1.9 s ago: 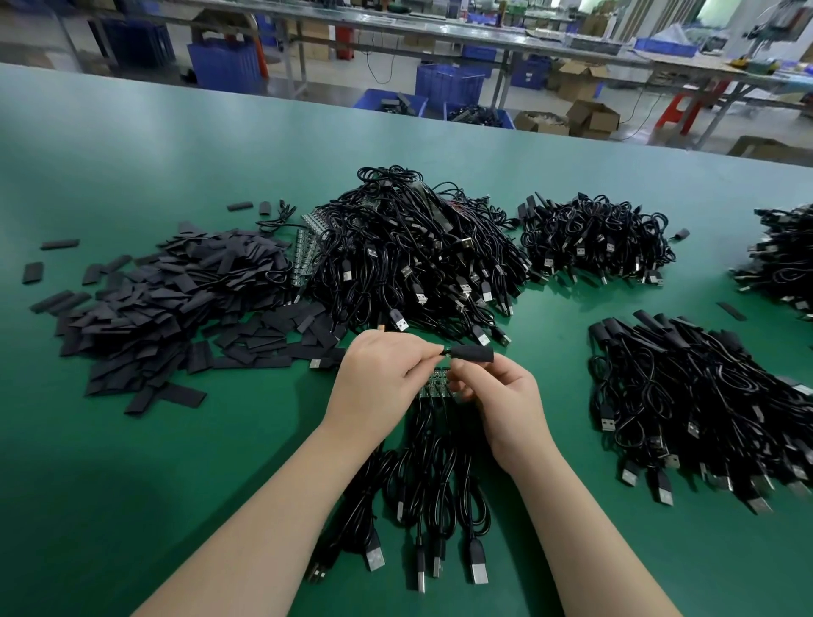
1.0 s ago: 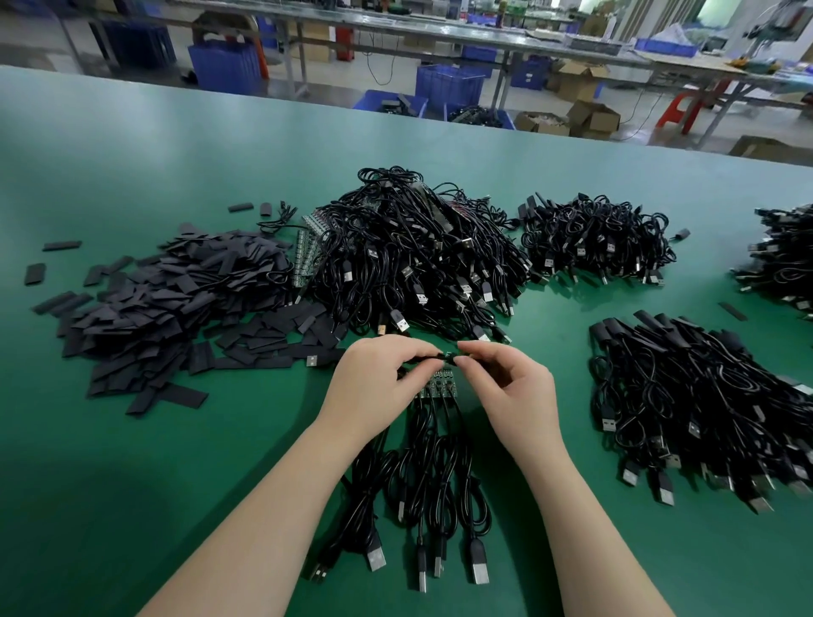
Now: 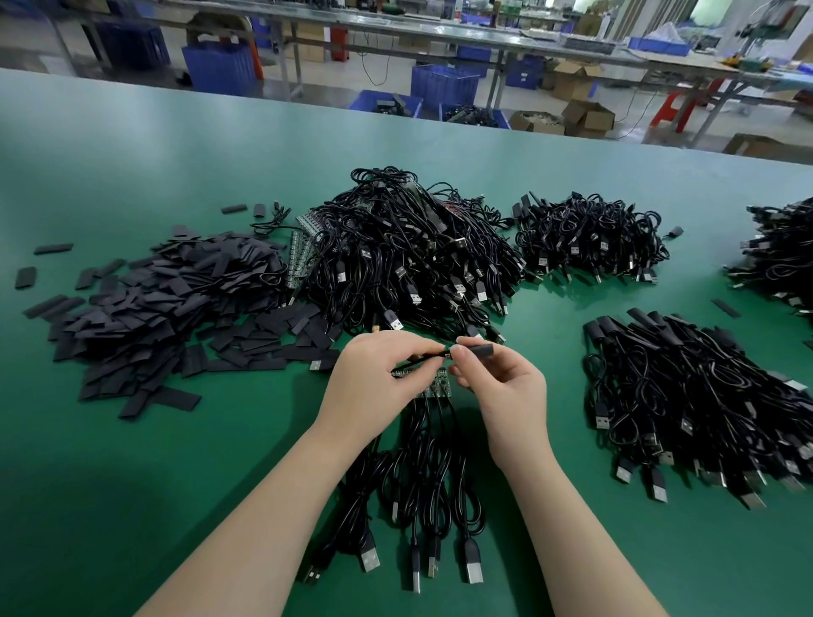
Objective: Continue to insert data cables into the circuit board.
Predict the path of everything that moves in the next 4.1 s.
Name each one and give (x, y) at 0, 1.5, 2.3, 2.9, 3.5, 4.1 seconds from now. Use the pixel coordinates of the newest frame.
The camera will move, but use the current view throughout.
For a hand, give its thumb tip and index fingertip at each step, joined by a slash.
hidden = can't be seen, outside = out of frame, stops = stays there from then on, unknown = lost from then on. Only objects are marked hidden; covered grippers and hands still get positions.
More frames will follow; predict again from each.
black USB cable with small circuit board: (413, 363) (443, 356) (437, 357) (412, 370) (406, 363) (401, 365)
flat black sleeve: (475, 351) (474, 348) (470, 352) (469, 348) (447, 345) (452, 343)
left hand: (436, 358)/(445, 344) (439, 355)/(441, 366) (434, 357)/(449, 350) (437, 357)/(441, 351) (433, 357)/(434, 342) (427, 359)/(427, 345)
right hand: (452, 350)/(455, 341) (450, 346)/(445, 366) (444, 350)/(440, 351) (444, 348)/(443, 361) (465, 340)/(475, 318) (448, 354)/(465, 315)

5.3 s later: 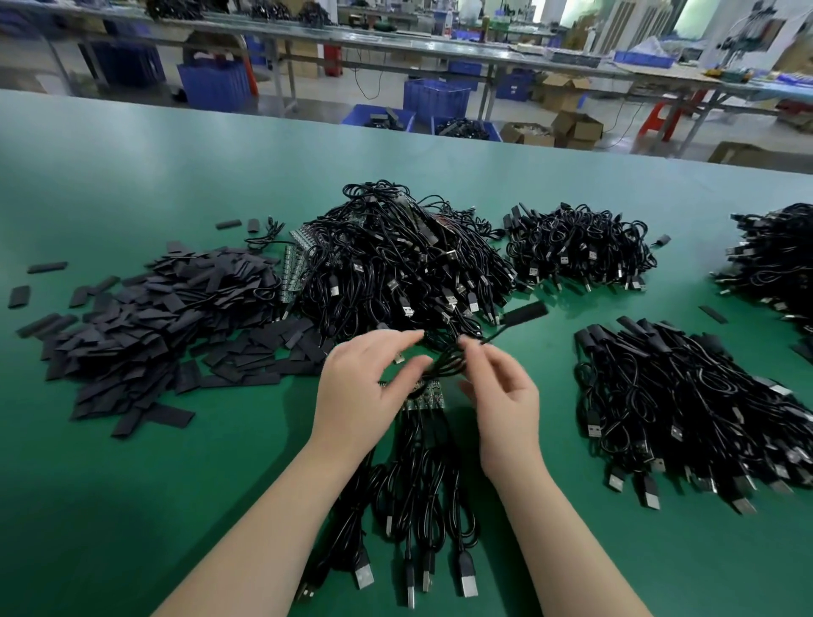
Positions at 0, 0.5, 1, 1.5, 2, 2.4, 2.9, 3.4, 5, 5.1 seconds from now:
circuit board strip with attached black USB cables: (414, 486) (414, 486) (414, 483) (411, 474) (413, 478) (414, 477) (413, 479) (414, 485) (395, 485) (395, 485)
left hand: (424, 353)/(421, 332) (400, 356)/(411, 345) (424, 384)/(416, 368) (434, 382)/(410, 324) (433, 378)/(424, 335) (435, 378)/(426, 338) (434, 376)/(414, 343) (433, 377)/(416, 349) unknown
right hand: (464, 345)/(456, 342) (713, 364)/(712, 375) (428, 382)/(436, 373) (440, 381)/(442, 371) (438, 374)/(441, 371) (439, 374)/(443, 369) (443, 374)/(444, 382) (442, 375)/(442, 384) (331, 355)/(320, 331) (309, 363)/(293, 351)

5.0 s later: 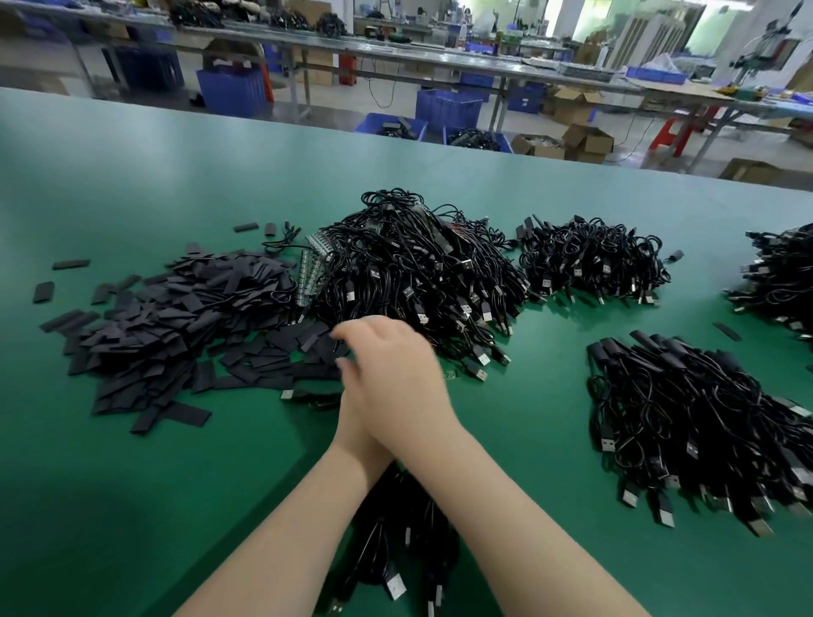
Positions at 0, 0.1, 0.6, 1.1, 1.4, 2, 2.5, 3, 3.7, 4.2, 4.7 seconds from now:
flat black sleeve: hidden hidden hidden (450, 340) (470, 364) (458, 367) (458, 368) (461, 370) (465, 371) (470, 365) (470, 368)
right hand: (349, 359)/(338, 336) (326, 367)/(310, 355) (297, 378)/(290, 369) (459, 311)/(461, 301) (475, 360)/(482, 343) (458, 367)/(463, 360) (451, 372)/(454, 357) (448, 373)/(452, 360) (449, 374)/(453, 367) (463, 367)/(465, 365) (461, 373)/(466, 365)

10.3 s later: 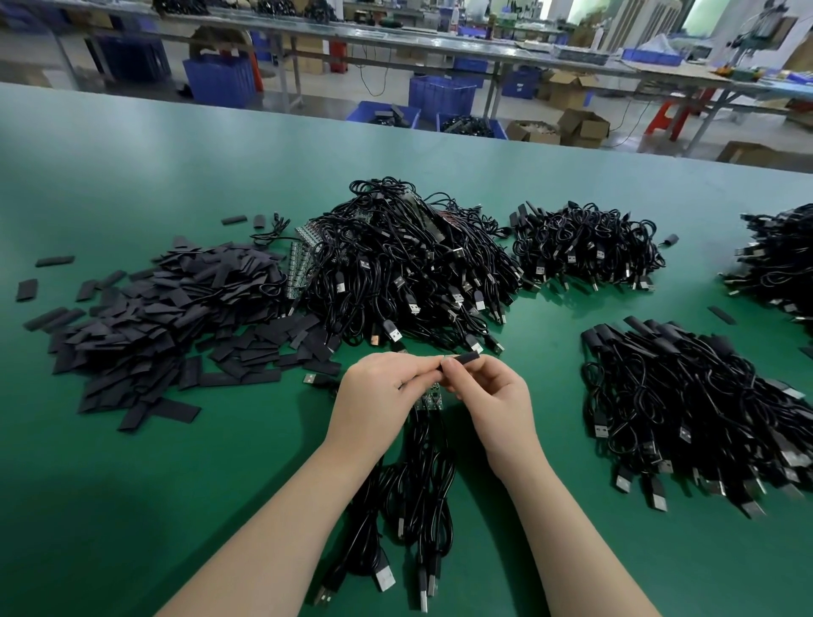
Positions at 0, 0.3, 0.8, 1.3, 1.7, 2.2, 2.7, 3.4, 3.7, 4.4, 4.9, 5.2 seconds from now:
black USB cable with small circuit board: (330, 383) (331, 384) (326, 386) (329, 386) (325, 387) (320, 390) (320, 391) (318, 391) (325, 385) (403, 379) (717, 304) hidden
flat black sleeve: (462, 360) (463, 360) (449, 350) (455, 351) (450, 352) (441, 353) (440, 354) (442, 346) (456, 354) (475, 346) (707, 212) hidden
left hand: (434, 371)/(444, 355) (434, 372)/(444, 355) (430, 363)/(434, 345) (433, 370)/(435, 348) (429, 368)/(431, 347) (423, 368)/(427, 348) (422, 368)/(428, 349) (420, 362)/(428, 343) (424, 372)/(437, 349) (425, 373)/(434, 360) (394, 338)/(404, 317) (411, 358)/(418, 341)
right hand: (442, 363)/(441, 370) (443, 365)/(442, 372) (460, 350)/(457, 338) (456, 357)/(468, 329) (448, 364)/(461, 328) (439, 371)/(453, 334) (437, 374)/(451, 330) (429, 371)/(459, 324) (438, 363)/(437, 384) (432, 368)/(430, 365) (685, 257)/(664, 263) (677, 349)/(684, 355)

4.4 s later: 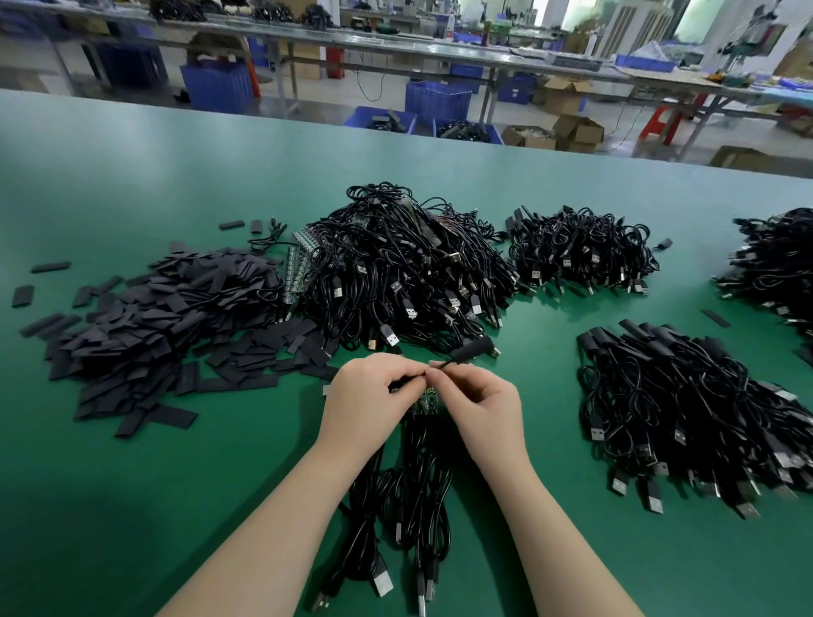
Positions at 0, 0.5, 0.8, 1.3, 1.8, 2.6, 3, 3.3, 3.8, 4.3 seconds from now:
circuit board strip with attached black USB cables: (405, 491) (405, 491) (405, 491) (404, 488) (402, 475) (403, 476) (404, 476) (406, 477) (411, 473) (410, 472)
black USB cable with small circuit board: (400, 383) (709, 307) hidden hidden hidden hidden hidden hidden hidden hidden
flat black sleeve: (471, 350) (699, 216) hidden hidden hidden hidden hidden hidden hidden hidden
left hand: (422, 377)/(431, 364) (391, 342)/(401, 321) (408, 362)/(415, 345) (423, 381)/(419, 376) (426, 377)/(431, 353) (427, 377)/(426, 349) (428, 378)/(413, 355) (430, 379)/(406, 361) (433, 375)/(416, 347) (430, 374)/(413, 347)
right hand: (429, 371)/(427, 369) (678, 260)/(658, 267) (671, 351)/(679, 357) (432, 375)/(436, 360) (434, 378)/(431, 369) (436, 374)/(434, 369) (436, 377)/(436, 380) (436, 376)/(437, 380) (447, 366)/(441, 361) (432, 371)/(440, 375)

